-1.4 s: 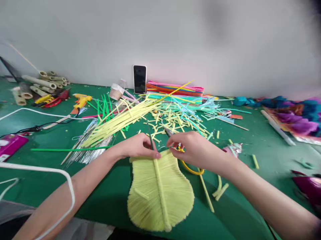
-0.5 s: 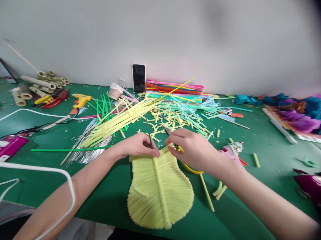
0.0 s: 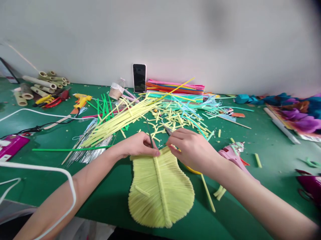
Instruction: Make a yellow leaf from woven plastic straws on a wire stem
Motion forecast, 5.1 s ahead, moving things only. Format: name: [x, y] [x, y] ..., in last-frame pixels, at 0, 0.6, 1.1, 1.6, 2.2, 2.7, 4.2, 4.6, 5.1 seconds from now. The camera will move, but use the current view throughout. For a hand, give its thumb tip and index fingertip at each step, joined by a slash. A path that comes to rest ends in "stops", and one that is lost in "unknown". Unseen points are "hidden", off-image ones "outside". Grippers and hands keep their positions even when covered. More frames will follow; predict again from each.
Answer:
left hand: [162, 156]/[158, 156] [162, 156]/[158, 156] [160, 157]/[156, 158] [160, 156]/[156, 156] [154, 138]/[155, 147] [157, 147]/[158, 146] [159, 149]/[152, 146] [156, 148]/[151, 144] [155, 145]/[147, 143]
right hand: [172, 144]/[171, 148] [170, 144]/[168, 148] [166, 145]/[164, 151] [169, 145]/[170, 149] [175, 142]/[175, 145] [159, 152]/[156, 145] [157, 154]/[154, 145] [159, 152]/[156, 142] [159, 150]/[156, 141]

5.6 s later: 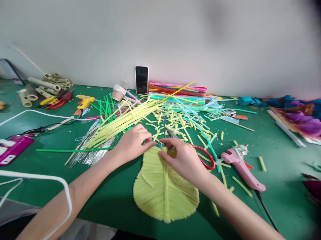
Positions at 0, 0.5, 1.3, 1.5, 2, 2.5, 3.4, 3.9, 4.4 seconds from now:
yellow woven leaf on wire stem: [166, 184] [167, 181] [162, 171] [157, 167] [148, 178] [148, 180] [143, 185] [145, 189] [156, 185]
left hand: [157, 144]/[147, 145] [154, 143]/[149, 145] [157, 142]/[153, 144] [154, 136]/[152, 137] [159, 148]/[158, 149] [161, 149]/[159, 147] [158, 156]/[162, 150] [160, 161]/[164, 155] [163, 154]/[157, 147]
right hand: [163, 151]/[160, 142] [165, 149]/[163, 140] [178, 137]/[180, 129] [183, 138]/[182, 131] [170, 164]/[168, 158] [165, 164]/[170, 167] [165, 175]/[170, 174] [168, 185]/[180, 178] [168, 159]/[169, 155]

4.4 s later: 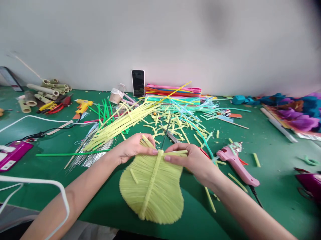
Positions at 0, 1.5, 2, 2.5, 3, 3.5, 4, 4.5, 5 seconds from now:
yellow woven leaf on wire stem: [152, 183] [161, 194] [160, 189] [161, 188] [161, 194] [160, 195] [159, 196] [155, 199] [157, 191]
left hand: [159, 154]/[154, 147] [160, 156]/[154, 150] [162, 158]/[156, 155] [161, 155]/[155, 151] [163, 161]/[156, 155] [164, 162]/[158, 156] [162, 162]/[157, 156] [161, 167]/[158, 160] [157, 164]/[156, 161]
right hand: [164, 158]/[166, 154] [158, 160]/[160, 164] [163, 153]/[162, 154] [166, 154]/[163, 150] [173, 141]/[163, 150] [168, 147]/[171, 151] [171, 146]/[170, 153] [164, 157]/[170, 155] [168, 154]/[166, 153]

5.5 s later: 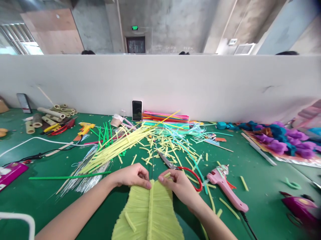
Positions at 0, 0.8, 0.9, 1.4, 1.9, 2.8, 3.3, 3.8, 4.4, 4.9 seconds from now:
yellow woven leaf on wire stem: [150, 215] [143, 201] [142, 201] [147, 194] [145, 162] [151, 155] [142, 143] [144, 145] [146, 149] [145, 148]
left hand: [153, 189]/[148, 187] [149, 162]/[147, 165] [148, 157]/[148, 164] [148, 171]/[155, 163] [146, 151]/[151, 143] [148, 182]/[152, 192] [150, 157]/[150, 147] [152, 163]/[151, 151] [155, 169]/[152, 153] unknown
right hand: [158, 176]/[159, 181] [164, 172]/[163, 177] [163, 173]/[163, 178] [171, 164]/[173, 164] [172, 166]/[166, 157] [165, 167]/[162, 170] [164, 167]/[162, 181] [158, 172]/[166, 185] [159, 171]/[165, 181] [163, 173]/[163, 176]

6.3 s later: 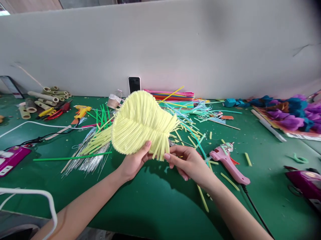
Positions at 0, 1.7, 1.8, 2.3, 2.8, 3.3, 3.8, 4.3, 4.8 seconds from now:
left hand: [151, 140]/[159, 135] [151, 141]/[158, 135] [151, 141]/[158, 134] [153, 142]/[157, 134] [153, 144]/[154, 134] [153, 144]/[153, 133] [152, 142]/[153, 131] unknown
right hand: [164, 157]/[165, 159] [160, 155]/[162, 157] [162, 154]/[164, 155] [163, 156]/[173, 146] [161, 155]/[165, 157] [165, 152]/[166, 155] [164, 155]/[168, 158] [164, 154]/[165, 158] [163, 153]/[173, 149]

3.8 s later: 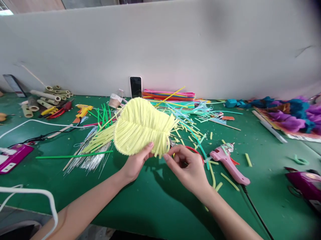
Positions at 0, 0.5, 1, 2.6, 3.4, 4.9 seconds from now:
yellow woven leaf on wire stem: [143, 127] [141, 127] [144, 128] [144, 128] [149, 130] [154, 132]
right hand: [165, 155]/[169, 157] [165, 153]/[166, 157] [164, 153]/[174, 149] [166, 151]/[165, 155] [165, 151]/[166, 153] [171, 147]/[164, 149]

